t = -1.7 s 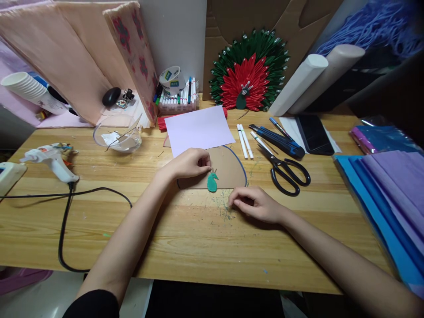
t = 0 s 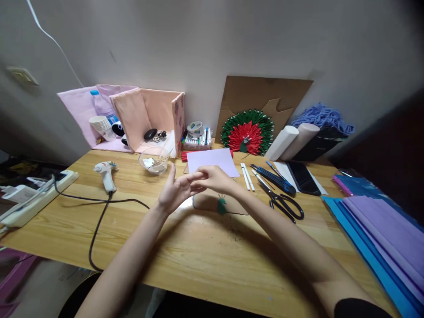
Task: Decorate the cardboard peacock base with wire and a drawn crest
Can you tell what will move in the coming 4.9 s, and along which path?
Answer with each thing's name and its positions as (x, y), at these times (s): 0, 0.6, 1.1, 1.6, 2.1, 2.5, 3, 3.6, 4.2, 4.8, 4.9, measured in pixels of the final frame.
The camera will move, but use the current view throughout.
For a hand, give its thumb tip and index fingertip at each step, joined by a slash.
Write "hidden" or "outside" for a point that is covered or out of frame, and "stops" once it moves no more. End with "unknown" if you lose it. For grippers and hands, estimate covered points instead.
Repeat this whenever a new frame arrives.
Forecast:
left hand: (175, 161)/(208, 173) (179, 203)/(188, 194) (184, 186)/(189, 176) unknown
right hand: (191, 185)/(193, 181) (174, 199)/(157, 183) (158, 212)/(151, 181) (146, 206)/(144, 192) (168, 161)/(168, 161) (164, 150)/(158, 146) (139, 160)/(134, 155) (150, 165)/(133, 161) (148, 169)/(146, 167) (169, 151)/(173, 151) (177, 150)/(181, 148)

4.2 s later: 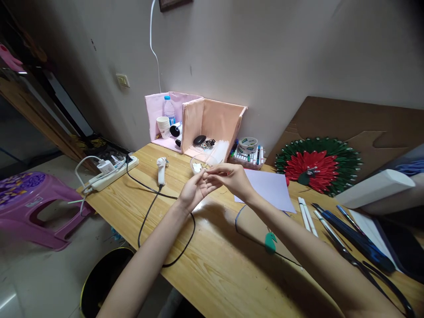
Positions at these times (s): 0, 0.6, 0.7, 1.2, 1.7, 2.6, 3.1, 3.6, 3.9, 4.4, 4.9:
left hand: (206, 169)/(217, 173) (185, 175)/(200, 177) (174, 178)/(182, 179) (166, 182)/(159, 181) (154, 179)/(152, 178) (167, 172)/(164, 162) (157, 178)/(149, 171) (155, 178)/(152, 173) stops
right hand: (210, 175)/(207, 173) (230, 162)/(231, 162) (236, 163)/(239, 162) (303, 173)/(311, 177) (254, 165)/(257, 168) (202, 156)/(201, 154) (165, 170)/(167, 163) (158, 164)/(160, 168) (193, 119)/(188, 125) (209, 159)/(211, 160) (207, 159)/(204, 161)

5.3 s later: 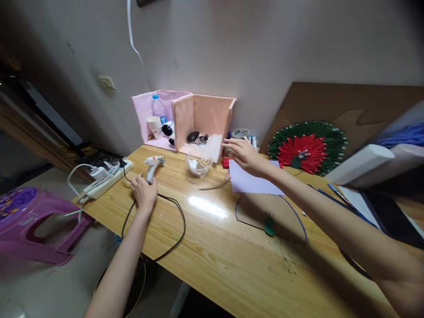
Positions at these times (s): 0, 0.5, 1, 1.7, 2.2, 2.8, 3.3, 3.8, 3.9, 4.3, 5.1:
left hand: (154, 179)/(142, 174) (213, 187)/(211, 188) (252, 187)/(251, 188) (261, 191)/(259, 196) (261, 191)/(259, 196) (272, 209)/(264, 204) (272, 209)/(263, 204) (272, 209)/(264, 205) (273, 209)/(264, 204) (274, 210)/(263, 203) (270, 197)/(262, 202)
right hand: (230, 155)/(221, 148) (290, 199)/(283, 199) (292, 218)/(283, 217) (282, 221)/(269, 212) (282, 222)/(269, 211) (291, 218)/(279, 214) (288, 224)/(276, 218) (289, 223)/(278, 217) (289, 223)/(278, 217) (289, 221)/(279, 215) (327, 206)/(332, 210)

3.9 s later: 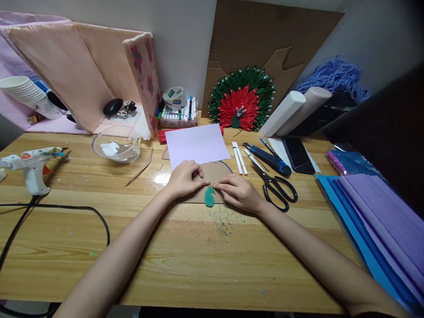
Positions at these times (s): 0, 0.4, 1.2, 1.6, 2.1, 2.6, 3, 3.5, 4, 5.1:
white marker with green tip: (256, 161) (256, 161) (253, 158) (235, 168) (272, 204) (417, 192) (232, 172) (229, 175) stops
left hand: (210, 182)/(202, 178) (210, 182)/(202, 177) (205, 171)/(199, 177) (211, 175)/(210, 166) (230, 202)/(223, 200) (204, 176)/(198, 193) (208, 176)/(203, 174) stops
right hand: (223, 191)/(214, 188) (223, 189)/(215, 187) (255, 162)/(259, 165) (248, 170)/(244, 170) (237, 199)/(237, 203) (338, 187)/(314, 193) (208, 174)/(219, 177) (208, 176)/(217, 180) stops

